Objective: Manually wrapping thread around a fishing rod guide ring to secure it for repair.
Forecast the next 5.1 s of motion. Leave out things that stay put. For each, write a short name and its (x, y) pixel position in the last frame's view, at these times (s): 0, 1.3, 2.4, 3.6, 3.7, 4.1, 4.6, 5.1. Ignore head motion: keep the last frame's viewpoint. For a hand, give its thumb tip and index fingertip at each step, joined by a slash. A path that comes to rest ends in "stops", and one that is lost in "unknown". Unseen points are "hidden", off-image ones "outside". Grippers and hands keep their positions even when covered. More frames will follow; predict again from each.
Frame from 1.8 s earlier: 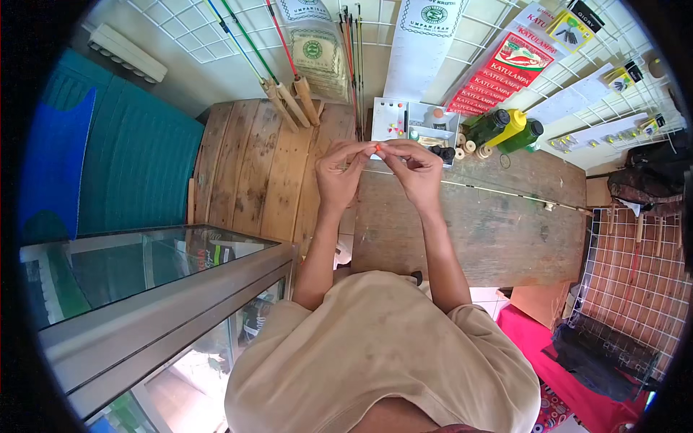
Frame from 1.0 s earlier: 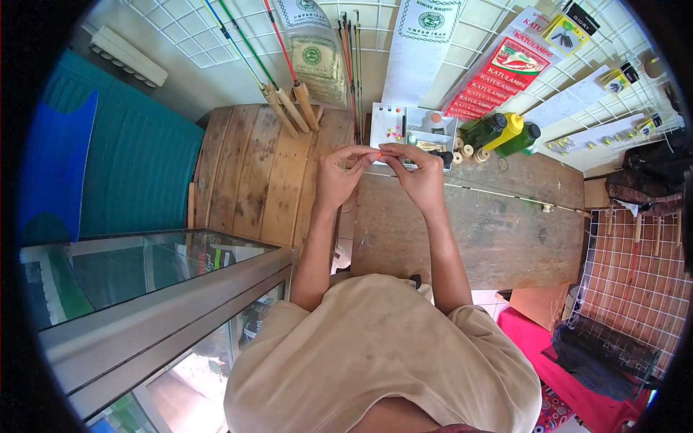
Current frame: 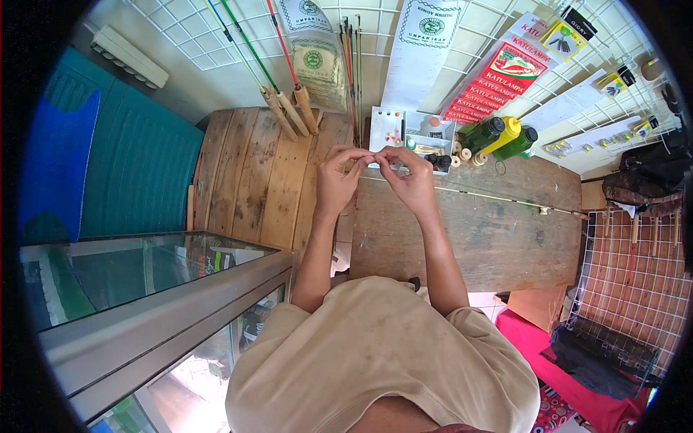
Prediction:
left hand: (370, 161)/(369, 154) (344, 153)/(345, 148) (328, 163)/(330, 155) (324, 164)/(325, 158) (325, 164)/(325, 158) (321, 157)/(326, 150) (327, 164)/(330, 158) (330, 151)/(332, 142)
right hand: (380, 161)/(382, 154) (417, 137)/(412, 138) (412, 132)/(409, 134) (422, 135)/(419, 136) (421, 135)/(418, 136) (396, 145)/(399, 135) (413, 138)/(413, 132) (382, 154)/(377, 146)

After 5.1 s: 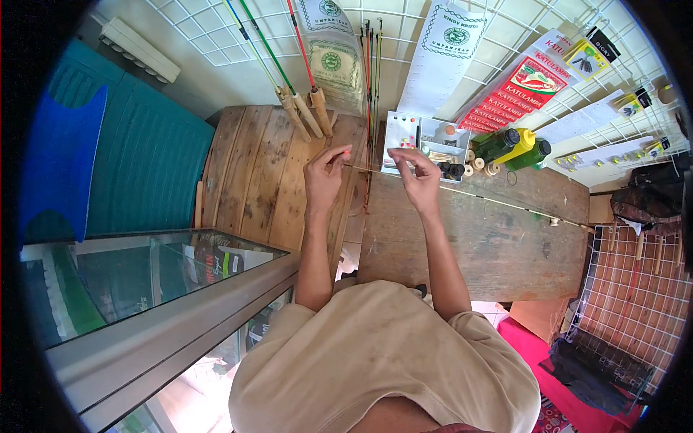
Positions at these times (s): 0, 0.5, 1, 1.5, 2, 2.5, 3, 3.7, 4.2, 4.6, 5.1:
left hand: (344, 155)/(346, 146) (353, 158)/(355, 149) (351, 155)/(357, 147) (352, 156)/(356, 149) (353, 163)/(354, 155) (360, 163)/(360, 157) (369, 161)/(368, 156) (373, 161)/(372, 158) stops
right hand: (396, 160)/(392, 152) (434, 159)/(438, 155) (377, 165)/(375, 163) (354, 175)/(350, 167) (369, 168)/(367, 162) (376, 164)/(376, 155) (378, 164)/(379, 157) (378, 165)/(385, 152) (381, 164)/(382, 153) (388, 157)/(387, 153) (410, 143)/(409, 142)

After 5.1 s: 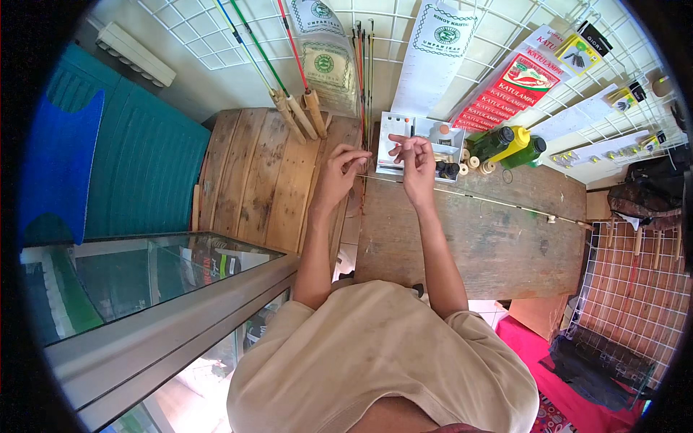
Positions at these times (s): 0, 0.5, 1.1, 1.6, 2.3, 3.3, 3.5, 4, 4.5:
left hand: (363, 161)/(369, 154) (355, 158)/(355, 152) (350, 157)/(351, 151) (354, 163)/(359, 151) (355, 166)/(363, 152) (362, 162)/(364, 159) (362, 162)/(364, 158) (358, 163)/(362, 154) (340, 166)/(340, 158)
right hand: (405, 143)/(404, 142) (441, 140)/(437, 139) (449, 140)/(447, 141) (450, 140)/(448, 141) (448, 141)/(446, 140) (431, 155)/(434, 147) (388, 158)/(391, 136) (379, 160)/(375, 152) (386, 153)/(382, 149)

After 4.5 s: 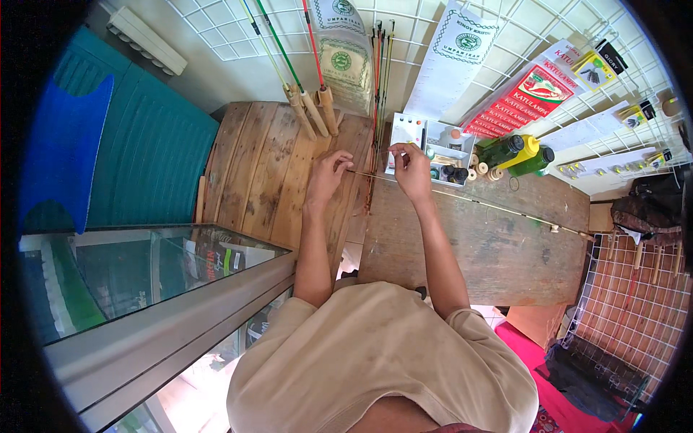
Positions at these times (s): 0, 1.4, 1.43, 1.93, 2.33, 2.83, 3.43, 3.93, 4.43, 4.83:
left hand: (349, 165)/(349, 157) (354, 164)/(355, 157) (353, 164)/(355, 157) (347, 165)/(349, 155) (363, 159)/(366, 153) (362, 164)/(365, 160) (357, 165)/(358, 157) (356, 163)/(356, 155) (346, 161)/(347, 154) (347, 163)/(347, 158)
right hand: (397, 155)/(393, 150) (406, 154)/(402, 148) (407, 154)/(402, 148) (405, 156)/(401, 150) (405, 153)/(400, 146) (414, 153)/(411, 147) (359, 166)/(358, 135) (373, 160)/(365, 152) (364, 164)/(359, 157) (377, 156)/(374, 152)

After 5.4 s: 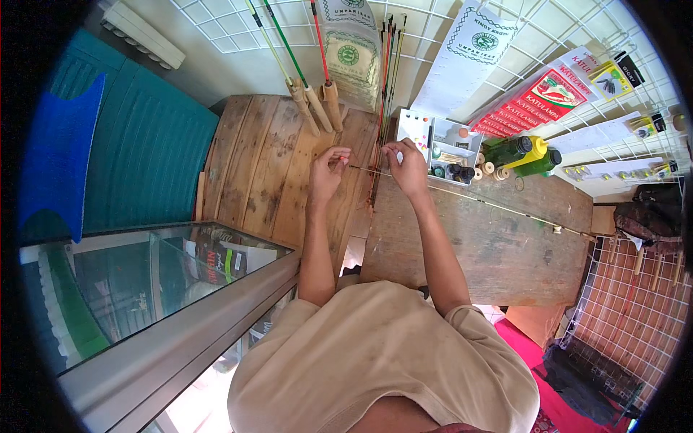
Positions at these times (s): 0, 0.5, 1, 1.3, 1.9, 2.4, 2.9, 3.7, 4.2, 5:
left hand: (345, 161)/(347, 149) (338, 162)/(344, 149) (373, 163)/(376, 153) (345, 154)/(348, 151) (373, 158)/(379, 152) (402, 161)/(407, 147) (364, 144)/(368, 141) (374, 154)/(379, 149) (365, 154)/(369, 147) (344, 156)/(344, 154)
right hand: (388, 151)/(387, 149) (388, 165)/(386, 161) (387, 164)/(386, 160) (399, 163)/(397, 161) (405, 170)/(403, 166) (411, 166)/(410, 162) (409, 163)/(408, 159) (400, 163)/(398, 157) (387, 159)/(387, 154) (366, 172)/(367, 167)

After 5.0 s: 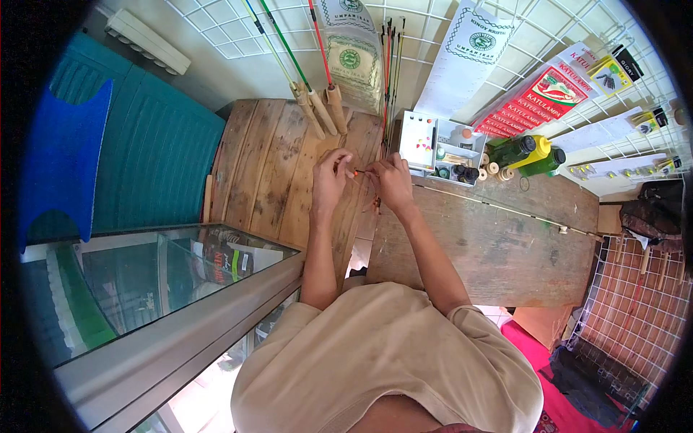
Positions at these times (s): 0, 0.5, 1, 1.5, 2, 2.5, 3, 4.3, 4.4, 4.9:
small orange bead: (356, 171) (370, 152) (373, 149) (373, 148) (372, 148) (370, 149) (369, 151) hidden hidden hidden
left hand: (348, 158)/(349, 157) (355, 146)/(356, 143) (363, 151)/(365, 142) (362, 152)/(365, 142) (364, 154)/(366, 143) (358, 156)/(360, 145) (361, 156)/(364, 147) (361, 157)/(362, 149) (361, 157)/(361, 149) (360, 159)/(357, 154)
right hand: (371, 174)/(371, 169) (387, 162)/(386, 155) (392, 160)/(391, 152) (393, 160)/(390, 152) (392, 161)/(391, 152) (390, 162)/(389, 153) (388, 163)/(388, 154) (384, 160)/(387, 154) (391, 158)/(396, 155) (448, 149)/(447, 154)

